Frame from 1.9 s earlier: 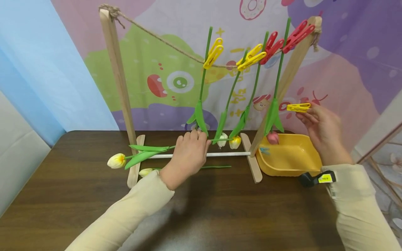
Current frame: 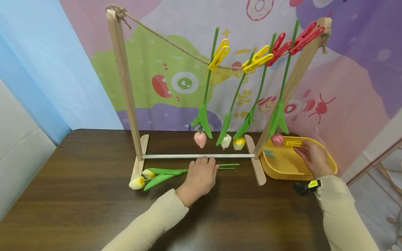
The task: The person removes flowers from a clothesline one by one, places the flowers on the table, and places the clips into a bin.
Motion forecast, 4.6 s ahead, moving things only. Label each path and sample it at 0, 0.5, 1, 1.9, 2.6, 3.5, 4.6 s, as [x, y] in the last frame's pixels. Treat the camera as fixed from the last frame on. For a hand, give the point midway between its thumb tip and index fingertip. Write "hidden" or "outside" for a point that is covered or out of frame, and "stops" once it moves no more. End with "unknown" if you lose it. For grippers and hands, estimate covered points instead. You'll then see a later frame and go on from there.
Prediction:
yellow-white tulip: [181, 172] [182, 174] [185, 176] [188, 178] [188, 179] [180, 192] [186, 182]
yellow clothespin: [293, 143] [291, 146] [290, 148] [285, 154] [280, 156] stops
left hand: [212, 165] [212, 167] [215, 170] [218, 173] [215, 173] [214, 177] [211, 175]
right hand: [294, 140] [292, 143] [290, 147] [283, 151] [278, 151] [276, 153] [275, 154]

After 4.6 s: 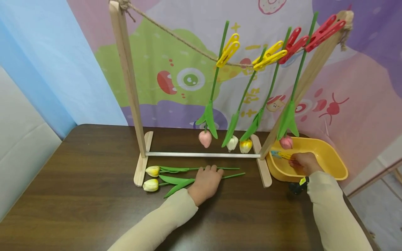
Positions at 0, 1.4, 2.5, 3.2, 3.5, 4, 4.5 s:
left hand: [215, 175] [193, 156] [191, 136] [193, 123] [194, 117] [195, 106] [197, 99]
right hand: [282, 155] [269, 153] [252, 139] [242, 120] [238, 111] [238, 88] [237, 72]

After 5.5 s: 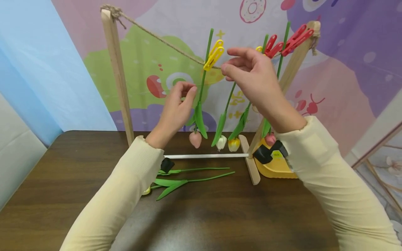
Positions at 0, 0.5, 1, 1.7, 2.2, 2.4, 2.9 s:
left hand: [195, 89] [200, 88] [206, 88] [207, 84] [207, 81] stops
right hand: [221, 63] [219, 60] [215, 58] [214, 49] [214, 50] [214, 50] [218, 51]

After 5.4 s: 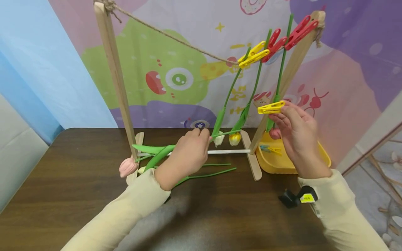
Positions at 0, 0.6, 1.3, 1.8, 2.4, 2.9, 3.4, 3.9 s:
light pink tulip: [178, 146] [177, 158] [178, 169] [175, 178] [175, 184] [175, 186] stops
yellow clothespin: [271, 108] [275, 116] [286, 125] [294, 131] [295, 140] [290, 146] [285, 147] [281, 149]
left hand: [205, 141] [206, 152] [205, 164] [201, 170] [201, 179] [201, 181] stops
right hand: [273, 105] [277, 112] [287, 123] [297, 128] [297, 136] [291, 142] [287, 143] [282, 144]

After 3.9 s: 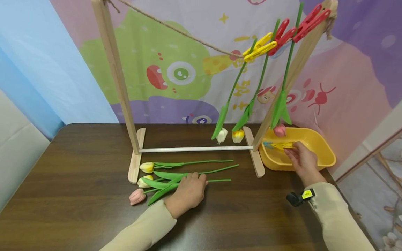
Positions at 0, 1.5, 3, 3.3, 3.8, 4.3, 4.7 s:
yellow clothespin: [285, 146] [271, 149] [272, 152] stops
left hand: [202, 180] [201, 179] [198, 180] [198, 178] [196, 159] [203, 131] [217, 103]
right hand: [287, 141] [264, 147] [267, 156] [269, 155] [264, 149] [259, 120] [266, 68]

